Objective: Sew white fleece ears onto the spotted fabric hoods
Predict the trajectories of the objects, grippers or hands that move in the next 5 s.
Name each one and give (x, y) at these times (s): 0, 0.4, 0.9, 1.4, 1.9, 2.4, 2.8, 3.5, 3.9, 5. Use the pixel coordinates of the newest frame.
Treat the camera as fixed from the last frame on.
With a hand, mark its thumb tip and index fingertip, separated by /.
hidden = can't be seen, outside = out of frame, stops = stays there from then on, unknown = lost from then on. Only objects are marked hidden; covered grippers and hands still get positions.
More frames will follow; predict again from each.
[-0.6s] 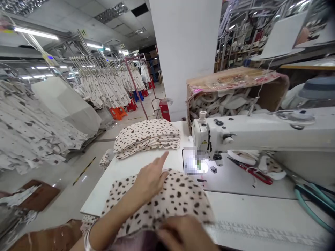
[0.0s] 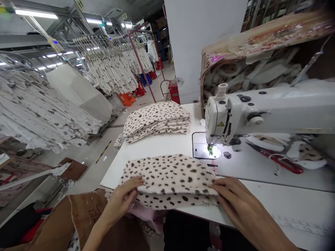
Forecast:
spotted fabric hood: (170, 181) (171, 171) (182, 158) (187, 163) (185, 160) (184, 160) (183, 163) (178, 161) stops
white fleece ear with spotted centre: hidden hidden hidden hidden hidden hidden hidden (221, 165) (211, 162) (201, 155)
left hand: (134, 189)/(143, 184) (182, 125)/(188, 122) (201, 145)/(202, 148) (205, 141)/(202, 149) (174, 161)/(172, 165) (208, 159)/(206, 145) (199, 169)/(213, 165) (222, 161)/(219, 155) (216, 156)/(212, 148) (212, 156)/(208, 145)
right hand: (217, 196)/(208, 188) (210, 191)/(209, 175) (202, 201)/(201, 186) (223, 184)/(210, 179) (229, 193)/(214, 189) (224, 194)/(212, 183) (253, 180)/(241, 173) (244, 174)/(233, 167) (212, 166)/(213, 167) (242, 157)/(237, 149)

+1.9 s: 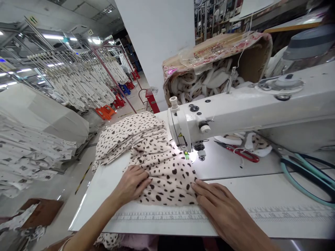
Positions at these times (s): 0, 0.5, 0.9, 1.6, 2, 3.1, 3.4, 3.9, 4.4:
spotted fabric hood: (165, 174) (163, 175) (162, 179) (157, 178) stops
white fleece ear with spotted centre: hidden hidden hidden (195, 174) (187, 172) (175, 168) (180, 167) (179, 169) (180, 170)
white fleece ear with spotted centre: hidden hidden hidden hidden hidden (214, 161) (200, 166) stops
left hand: (153, 179)/(153, 182) (185, 168)/(183, 153) (177, 183)/(189, 175) (194, 171)/(193, 162) (188, 166)/(185, 157) (184, 168)/(181, 155) (183, 179)/(184, 155) (175, 154)/(184, 155) (169, 150)/(188, 156)
right hand: (207, 202)/(195, 201) (202, 206)/(190, 197) (222, 185)/(213, 178) (215, 179)/(205, 174) (188, 177)/(191, 176) (212, 161)/(208, 152) (200, 176)/(196, 167) (199, 170)/(194, 168) (201, 150)/(197, 170)

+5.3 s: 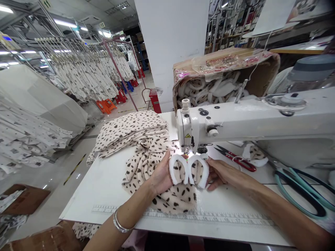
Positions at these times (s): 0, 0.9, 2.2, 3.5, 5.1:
white fleece ear with spotted centre: (178, 170) (184, 175) (218, 215) (235, 221) outside
white fleece ear with spotted centre: (198, 171) (188, 179) (224, 220) (237, 220) outside
large teal-handled scissors: (291, 181) (291, 181) (291, 181) (291, 181) outside
left hand: (170, 149)/(189, 157) (186, 162)/(193, 163) (230, 208)/(234, 206) (258, 214)/(239, 191) outside
right hand: (202, 156)/(195, 173) (187, 178)/(186, 182) (245, 226)/(217, 219) (245, 221)/(227, 201) outside

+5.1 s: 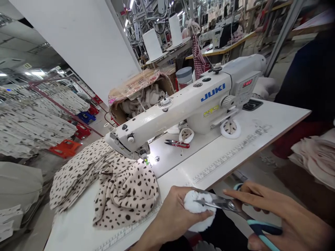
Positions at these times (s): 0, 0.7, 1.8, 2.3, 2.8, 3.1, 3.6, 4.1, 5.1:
white fleece ear with spotted centre: (199, 211) (189, 211) (180, 217) (192, 238) (183, 222) (176, 203) (164, 186) (151, 204) (143, 177)
white fleece ear with spotted centre: (200, 209) (190, 210) (182, 216) (193, 236) (185, 221) (177, 201) (166, 184) (165, 180) (165, 152)
large teal-handled scissors: (246, 215) hidden hidden hidden (237, 185) (223, 151) (214, 141) stops
left hand: (217, 215)/(213, 213) (209, 211)/(209, 205) (194, 215)/(197, 206) (216, 242)/(218, 229) (197, 224)/(201, 210) (182, 199)/(184, 176) (166, 174)/(169, 172) (154, 202)/(161, 182) (137, 179)/(144, 169)

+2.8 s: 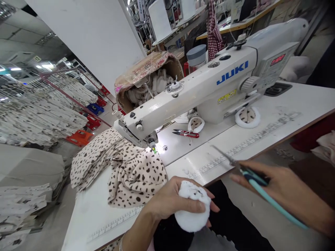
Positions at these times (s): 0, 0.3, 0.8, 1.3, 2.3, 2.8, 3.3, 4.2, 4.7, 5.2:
white fleece ear with spotted centre: (192, 207) (185, 189) (172, 173) (160, 189) (151, 164) (148, 166) (150, 169) (146, 167) (153, 168) (153, 167)
white fleece ear with spotted centre: (193, 206) (186, 187) (175, 171) (174, 167) (174, 140) stops
large teal-handled scissors: (249, 176) (234, 141) (225, 130) stops
left hand: (207, 209)/(211, 197) (192, 186)/(193, 164) (174, 162)/(177, 160) (162, 187)/(169, 169) (145, 166)/(151, 157) (147, 164)/(147, 154) (152, 165)/(153, 162) (147, 161)/(149, 162) (153, 162)/(155, 164) (152, 163)/(154, 164)
right hand: (232, 176)/(234, 167) (230, 139)/(231, 133) (188, 171)/(180, 161) (181, 165)/(174, 160) (157, 158)/(153, 159) (153, 159)/(154, 158) (152, 163)/(155, 165) (162, 185)/(161, 191) (164, 186)/(163, 193) (161, 166)/(156, 165)

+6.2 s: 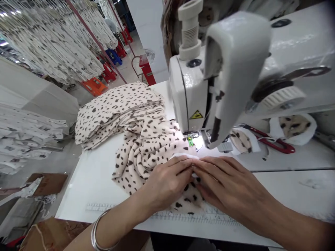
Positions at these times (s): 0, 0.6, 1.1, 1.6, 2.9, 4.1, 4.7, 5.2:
spotted fabric hood: (154, 164) (149, 166) (155, 165) (160, 172) (152, 167) (148, 161) (148, 155) (148, 156)
white fleece ear with spotted centre: (187, 166) (190, 167) (190, 163) (186, 163) (189, 164) (185, 154) (185, 147) (185, 147)
left hand: (190, 174)/(198, 171) (194, 177)/(196, 173) (193, 172)/(197, 171) (184, 160)/(189, 159) (190, 170)/(197, 167) (185, 161)/(194, 157) (186, 153)/(191, 154) (185, 152)/(188, 158)
right hand: (201, 182)/(193, 172) (207, 236)/(188, 216) (203, 206)/(188, 203) (200, 209)/(190, 203) (199, 200)/(194, 204) (200, 168)/(189, 157) (200, 159)/(191, 147) (199, 157)/(190, 147)

